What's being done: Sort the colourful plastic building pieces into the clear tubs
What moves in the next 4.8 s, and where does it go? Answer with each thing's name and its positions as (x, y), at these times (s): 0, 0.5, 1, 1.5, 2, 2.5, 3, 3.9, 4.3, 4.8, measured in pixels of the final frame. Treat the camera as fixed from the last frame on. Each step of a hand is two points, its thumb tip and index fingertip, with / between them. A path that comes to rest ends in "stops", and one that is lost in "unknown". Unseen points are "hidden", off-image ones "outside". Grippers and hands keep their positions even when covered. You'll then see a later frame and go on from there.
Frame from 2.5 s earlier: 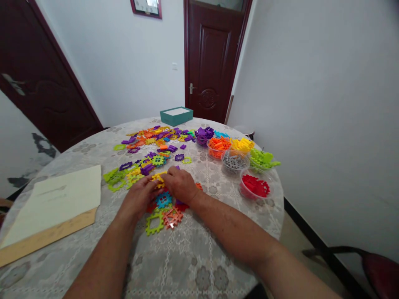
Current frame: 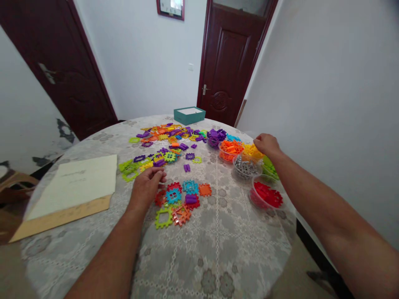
blue window-grid piece: (173, 196) (173, 196) (173, 196) (173, 196) (173, 196) (173, 196) (173, 196) (173, 196) (193, 222) (194, 209)
blue square plastic piece: (191, 188) (191, 188) (191, 188) (191, 188) (191, 188) (191, 188) (201, 182) (203, 182) (204, 180) (210, 175)
small purple connector piece: (191, 199) (191, 199) (191, 200) (195, 192) (195, 189) (198, 191) hidden hidden hidden hidden
orange square frame piece: hidden hidden hidden (186, 242) (186, 242) (186, 242) (186, 242) (186, 242) (192, 256) (200, 231)
left hand: (164, 172)/(164, 172) (150, 176)/(147, 167) (172, 187)/(172, 184) (147, 175)/(145, 165) (148, 162)/(144, 157) (176, 178)/(174, 170) (174, 180)/(172, 178) (189, 191)/(190, 188) (203, 237)/(203, 203) (208, 236)/(204, 208)
right hand: (256, 141)/(256, 141) (193, 195)/(192, 182) (191, 202)/(189, 187) (197, 194)/(194, 186) (196, 193)/(194, 187) (196, 193)/(193, 186) (206, 188)/(203, 182) (206, 190)/(203, 186) (208, 186)/(203, 181) (214, 176)/(210, 175)

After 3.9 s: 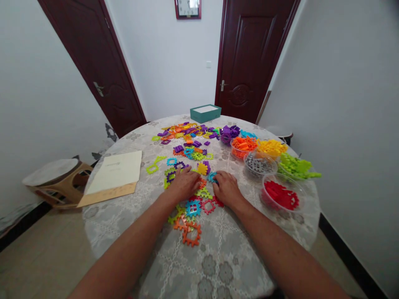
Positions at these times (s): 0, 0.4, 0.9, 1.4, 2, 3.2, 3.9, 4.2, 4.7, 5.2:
blue window-grid piece: (194, 208) (198, 210) (202, 199) (208, 187) (219, 172) (187, 172) (190, 175) (200, 181) (189, 175) (202, 182)
blue square plastic piece: (212, 177) (214, 175) (219, 170) (222, 173) (222, 171) (201, 188) (205, 176) (203, 182) (188, 176) (199, 183)
orange square frame piece: (191, 234) (191, 236) (203, 218) (210, 205) stops
left hand: (199, 183)/(200, 182) (208, 225)/(210, 196) (213, 226)/(211, 201) (215, 190)/(212, 183) (219, 175)/(217, 170) (186, 176)/(186, 168) (189, 176)/(189, 168) (196, 181)/(197, 173) (190, 179)/(190, 168) (200, 187)/(204, 174)
right hand: (215, 184)/(213, 180) (218, 181)/(214, 176) (223, 171)/(220, 171) (227, 167)/(226, 171) (226, 167)/(224, 169) (207, 188)/(202, 183) (211, 177)/(207, 178) (209, 179)/(207, 180) (210, 181)/(207, 180) (203, 184)/(204, 178)

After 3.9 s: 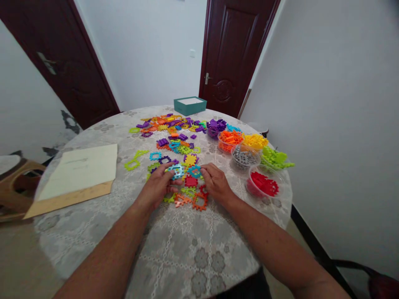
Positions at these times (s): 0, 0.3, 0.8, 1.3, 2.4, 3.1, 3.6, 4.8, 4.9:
blue window-grid piece: (176, 171) (188, 177) (176, 171) (190, 177) (242, 118) (239, 126) hidden hidden hidden
blue square plastic piece: (195, 171) (193, 177) (176, 172) (190, 178) (243, 119) (240, 127) hidden hidden hidden
left hand: (177, 172)/(176, 163) (186, 177)/(185, 168) (178, 174)/(178, 163) (190, 182)/(193, 169) (150, 167)/(150, 164) (151, 167)/(152, 166) (152, 167)/(153, 166) (154, 168)/(155, 164) (154, 167)/(156, 163)
right hand: (201, 172)/(196, 173) (199, 173)/(196, 175) (200, 175)/(196, 175) (192, 180)/(193, 173) (244, 119)/(245, 114) (243, 128)/(240, 124) (248, 125)/(244, 123) (216, 192)/(212, 190) (217, 196)/(214, 190)

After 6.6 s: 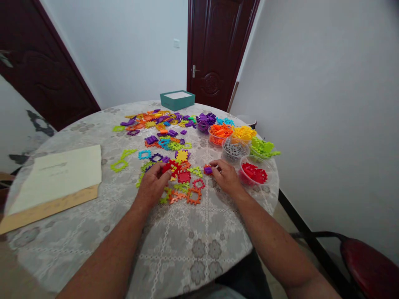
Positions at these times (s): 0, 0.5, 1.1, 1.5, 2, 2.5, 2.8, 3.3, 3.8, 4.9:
red window-grid piece: (172, 168) (168, 170) (170, 171) (169, 170) (172, 172) (185, 178) (192, 177) (257, 168) hidden hidden
red square frame piece: (198, 184) (198, 184) (198, 184) (198, 186) (203, 182) (188, 178) (195, 178) (258, 169) hidden hidden
left hand: (172, 172)/(170, 172) (170, 171)/(168, 172) (173, 172)/(171, 167) (172, 173)/(171, 164) (174, 174)/(172, 163) (187, 184)/(189, 169) (188, 183)/(189, 169) (154, 165)/(156, 161) (154, 168)/(157, 165) (165, 176)/(159, 163)
right hand: (212, 170)/(208, 168) (210, 178)/(206, 175) (208, 177)/(204, 173) (202, 187)/(200, 180) (204, 180)/(204, 177) (193, 180)/(195, 173) (200, 179)/(201, 178) (264, 161)/(263, 157) (193, 162)/(188, 152) (160, 141)/(158, 145)

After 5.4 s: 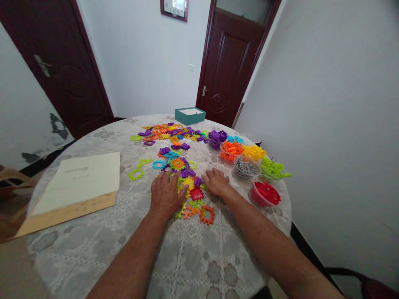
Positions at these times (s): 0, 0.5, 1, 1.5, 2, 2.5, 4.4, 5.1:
clear tub of red pieces: (265, 194) (265, 194) (266, 192) (263, 195) (205, 154) stops
left hand: (185, 185)/(180, 173) (177, 184)/(173, 179) (177, 184)/(173, 178) (177, 184)/(172, 178) (176, 184)/(172, 179) (176, 185)/(173, 180) stops
right hand: (203, 175)/(205, 173) (194, 183)/(190, 173) (272, 210)/(270, 199) (269, 217)/(266, 214) (207, 161)/(208, 160) (205, 155)/(207, 154) (210, 143)/(215, 140) (214, 140)/(215, 139)

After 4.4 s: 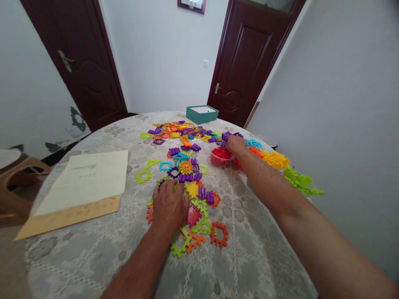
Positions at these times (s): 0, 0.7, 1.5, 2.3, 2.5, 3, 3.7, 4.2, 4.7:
small purple connector piece: (210, 198) (210, 198) (210, 198) (210, 198) (210, 198) (210, 198) (213, 198) (216, 193) (216, 181)
left hand: (186, 195)/(184, 187) (186, 195)/(184, 187) (185, 196)/(184, 187) (184, 195)/(184, 187) (185, 196)/(184, 187) (185, 193)/(184, 186) (190, 196)/(189, 182) (190, 198)/(193, 183) (191, 192)/(191, 185)
right hand: (224, 145)/(230, 143) (228, 142)/(230, 141) (231, 134)/(234, 134) (239, 132)/(238, 134) (232, 138)/(231, 139) (222, 158)/(223, 156) (210, 206)/(207, 192) (218, 192)/(214, 192) (219, 179)/(218, 177)

